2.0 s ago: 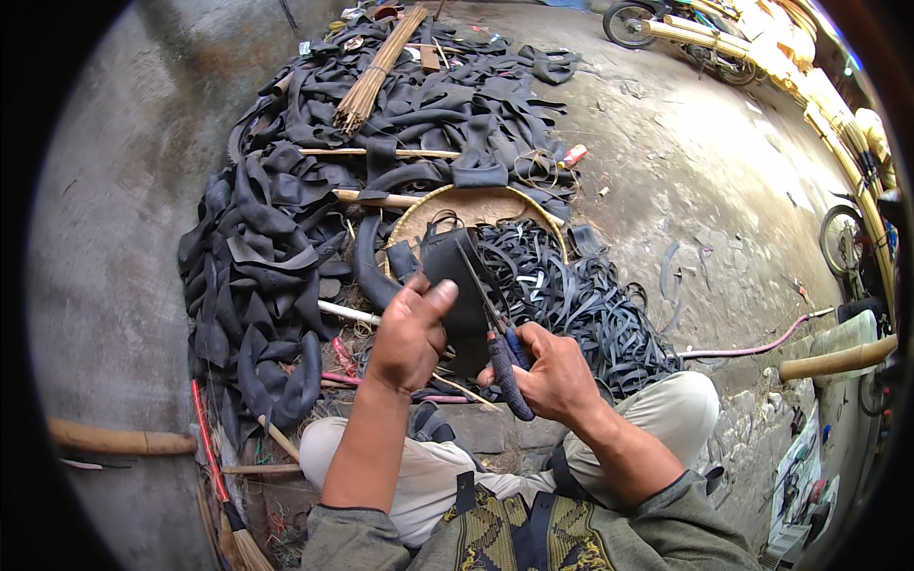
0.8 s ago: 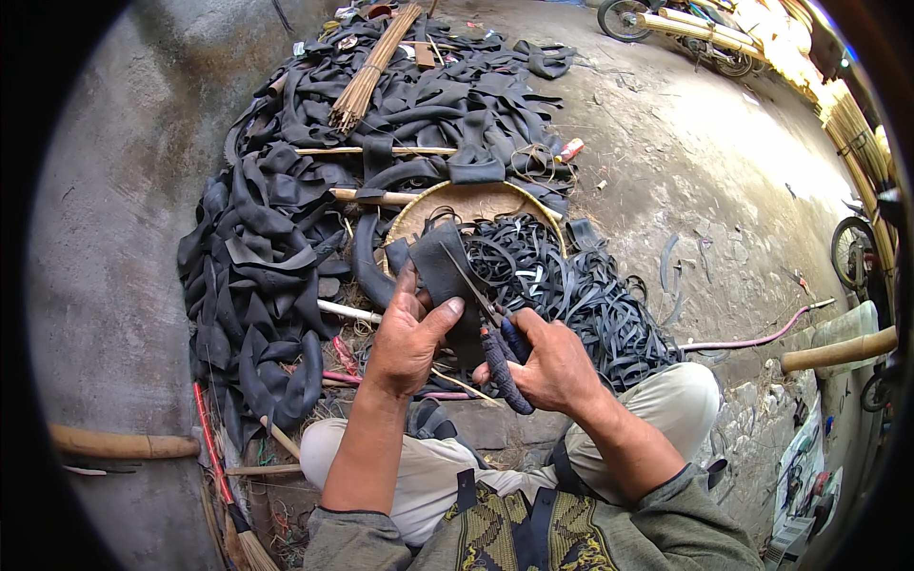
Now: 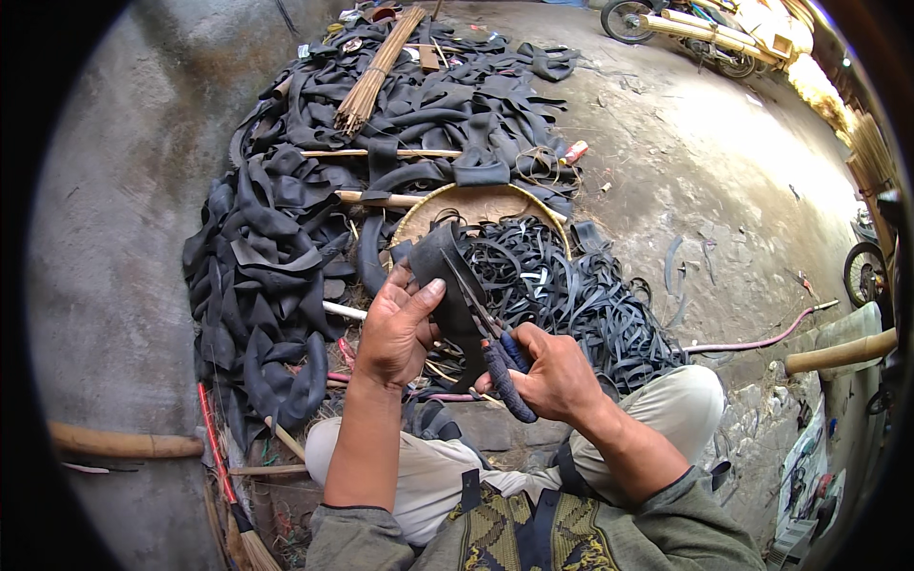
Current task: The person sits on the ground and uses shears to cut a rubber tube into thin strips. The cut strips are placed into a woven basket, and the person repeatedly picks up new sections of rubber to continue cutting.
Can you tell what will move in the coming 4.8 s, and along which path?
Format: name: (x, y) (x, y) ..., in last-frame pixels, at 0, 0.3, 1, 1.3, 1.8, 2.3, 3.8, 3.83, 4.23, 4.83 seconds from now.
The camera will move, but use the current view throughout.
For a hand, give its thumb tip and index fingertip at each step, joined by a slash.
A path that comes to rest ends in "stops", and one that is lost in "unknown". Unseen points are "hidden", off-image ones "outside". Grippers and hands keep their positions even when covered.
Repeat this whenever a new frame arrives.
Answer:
shears with blue wrapped handles: (490, 330) (493, 324) (492, 322) (483, 331) (486, 334) (491, 324) (489, 312) (489, 313) (497, 308) (510, 320)
wide black rubber tube piece: (447, 285) (452, 281) (445, 282) (427, 271) (430, 271) (424, 260) (452, 282) (451, 283) (464, 287) (450, 289)
left hand: (443, 287)/(437, 248) (465, 308)/(445, 256) (461, 304)/(442, 254) (434, 287)/(420, 244) (439, 289)/(428, 249) (456, 299)/(441, 258) (466, 304)/(463, 273) (465, 303)/(462, 272) (477, 314)/(479, 284) (453, 286)/(444, 255)
right hand: (473, 382)/(513, 351) (477, 372)/(517, 335) (478, 373)/(521, 342) (472, 387)/(513, 350) (473, 384)/(518, 356) (476, 379)/(523, 345) (473, 364)/(519, 329) (472, 364)/(518, 330) (477, 349)/(515, 329) (486, 349)/(508, 319)

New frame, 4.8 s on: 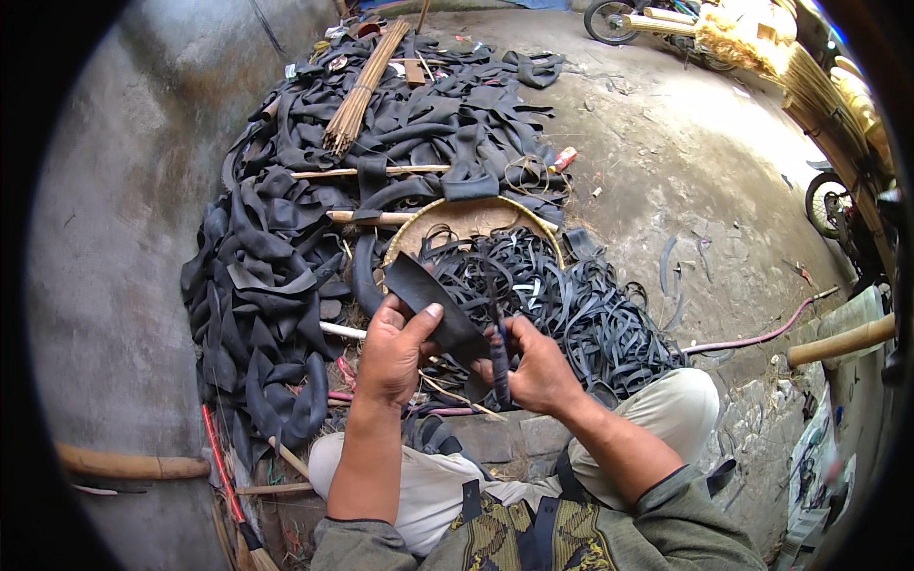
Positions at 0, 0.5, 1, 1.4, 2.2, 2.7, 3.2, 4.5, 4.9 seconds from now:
shears with blue wrapped handles: (498, 337) (644, 248) (730, 256) (674, 250) (532, 301) (514, 315) (493, 351) stops
wide black rubber tube piece: (437, 310) (563, 329) (586, 340) (524, 338) (483, 353) (452, 309) (444, 307) (435, 280) (436, 290)
left hand: (439, 307)/(430, 276) (519, 380)/(526, 364) (468, 386)/(470, 383) (460, 366)/(475, 351) (455, 328)/(454, 363) (444, 304)/(448, 285) (434, 301)/(428, 283) (453, 317)/(442, 288) (442, 305)/(440, 278)
right hand: (475, 366)/(497, 336) (603, 278)/(605, 266) (700, 254)/(704, 241) (636, 262)/(652, 253) (499, 348)/(508, 315) (491, 362)/(517, 335) (481, 399)/(515, 349) (473, 401)/(526, 361) (472, 398)/(519, 364)

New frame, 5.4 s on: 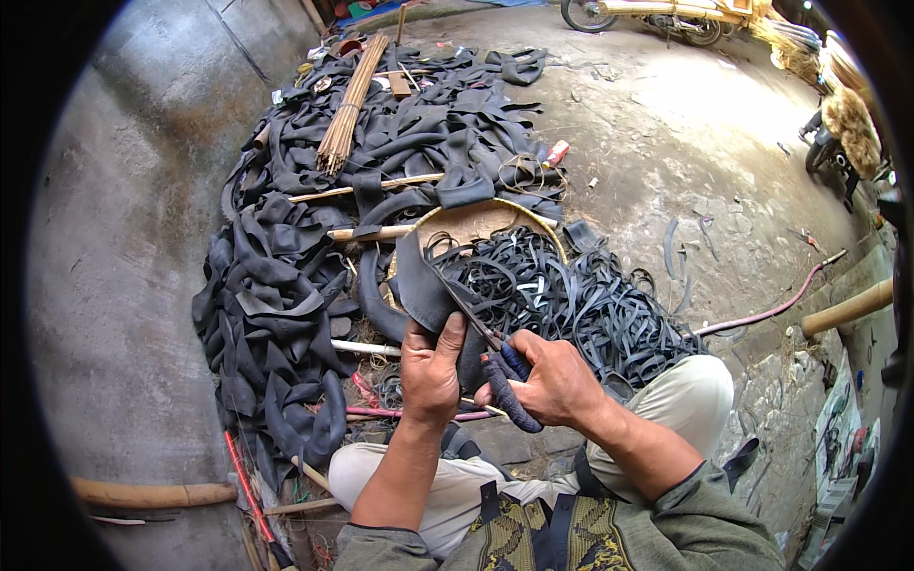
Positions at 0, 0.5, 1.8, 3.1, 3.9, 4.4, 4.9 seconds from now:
shears with blue wrapped handles: (494, 345) (495, 339) (539, 291) (485, 360) (484, 356) (488, 352) (491, 351)
wide black rubber tube piece: (428, 293) (432, 285) (493, 336) (407, 298) (419, 305) (435, 311) (443, 316)
left hand: (457, 317)/(451, 290) (462, 317)/(460, 298) (506, 352)/(504, 345) (426, 313)/(416, 291) (435, 322)/(429, 295) (444, 320)/(443, 293) (450, 320)/(445, 289)
right hand: (473, 399)/(520, 364) (472, 388)/(516, 357) (511, 308)/(521, 300) (480, 400)/(493, 385) (478, 397)/(492, 385) (478, 394)/(496, 379) (477, 390)/(499, 378)

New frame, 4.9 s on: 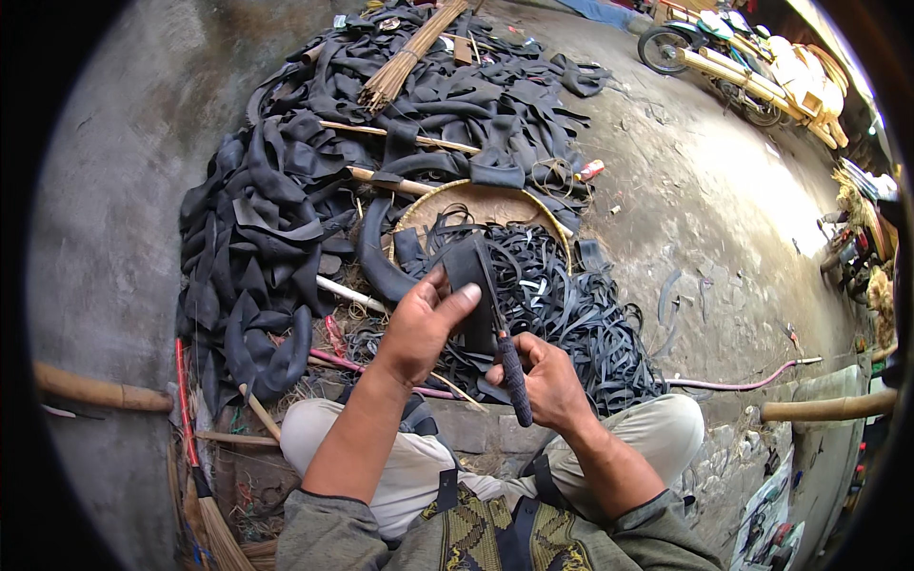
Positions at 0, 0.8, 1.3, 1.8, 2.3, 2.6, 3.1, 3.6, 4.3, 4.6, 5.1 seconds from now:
wide black rubber tube piece: (468, 285) (466, 288) (463, 284) (457, 282) (457, 273) (469, 277) (463, 276) (452, 269) stops
left hand: (477, 292)/(477, 259) (474, 298)/(472, 251) (471, 295)/(470, 256) (465, 292)/(467, 255) (455, 284)/(457, 249) (472, 307)/(471, 270) (465, 306)/(462, 265) (455, 295)/(447, 252) (448, 291)/(447, 258) (446, 288)/(449, 255) (462, 310)/(460, 271)
right hand: (480, 371)/(499, 364) (477, 372)/(499, 355) (473, 375)/(502, 352) (467, 379)/(500, 355) (466, 384)/(501, 359) (472, 375)/(512, 350) (468, 380)/(510, 343) (463, 386)/(507, 355) (465, 391)/(508, 348) (464, 391)/(506, 363) (464, 389)/(514, 358)

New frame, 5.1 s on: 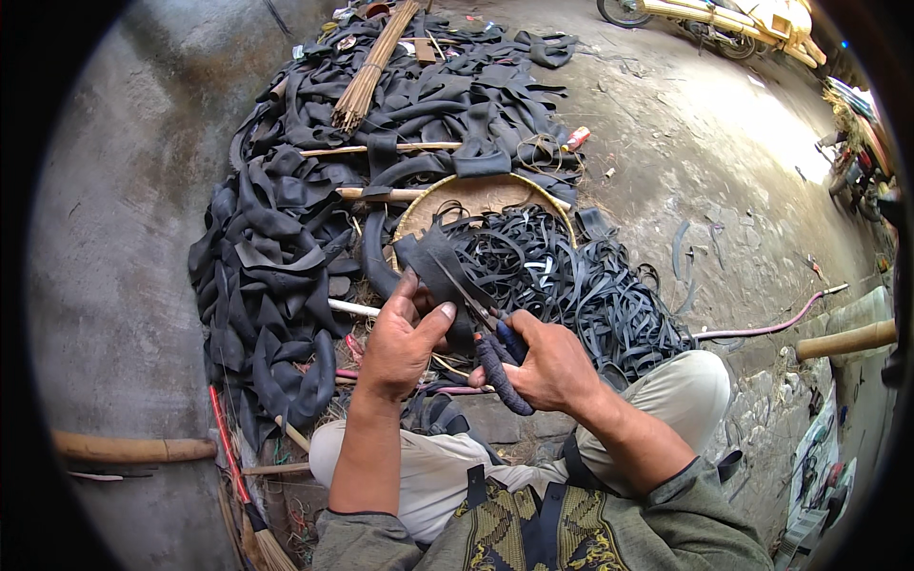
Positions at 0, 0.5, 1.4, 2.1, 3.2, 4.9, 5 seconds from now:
shears with blue wrapped handles: (488, 325) (484, 325) (483, 328) (481, 329) (491, 318) (544, 290) (525, 302)
wide black rubber tube piece: (434, 274) (441, 275) (433, 280) (411, 259) (436, 265) (467, 277) (463, 273)
left hand: (453, 306)/(446, 268) (453, 309)/(443, 266) (427, 290)/(422, 257) (428, 289)/(414, 251) (450, 295)/(439, 264) (480, 298)/(480, 268) (467, 283)/(469, 254)
right hand: (468, 383)/(517, 343) (466, 380)/(509, 332) (469, 385)/(512, 350) (470, 385)/(518, 348) (472, 373)/(520, 335) (510, 332)/(529, 307) (503, 347)/(518, 320)

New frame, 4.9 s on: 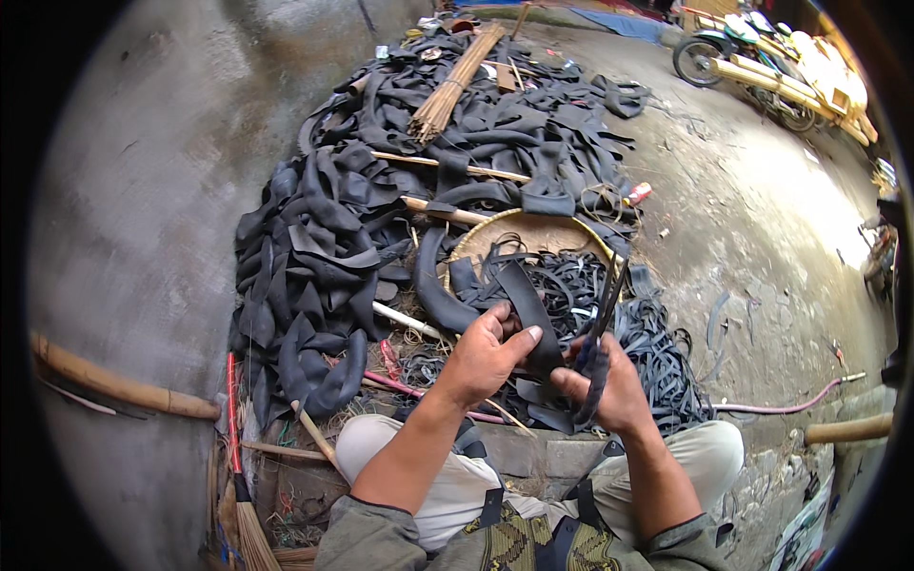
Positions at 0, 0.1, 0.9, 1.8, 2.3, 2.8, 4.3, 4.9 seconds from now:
shears with blue wrapped handles: (598, 340) (577, 348) (778, 324) (561, 356) (547, 377) stops
wide black rubber tube piece: (530, 314) (527, 309) (637, 367) (482, 277) (509, 291) (512, 292) (510, 312) (509, 312)
left hand: (539, 337)/(543, 308) (532, 321)/(536, 293) (546, 392)/(547, 386) (488, 298)/(480, 261) (514, 315)/(500, 280) (525, 324)/(524, 299) (513, 316)/(521, 297) (515, 320)/(519, 285)
right hand: (560, 373)/(580, 353) (549, 386)/(567, 363) (760, 315)/(761, 309) (543, 404)/(552, 392) (533, 416)/(539, 399) (534, 405)/(542, 397) (526, 408)/(534, 393) (525, 407)/(534, 394)

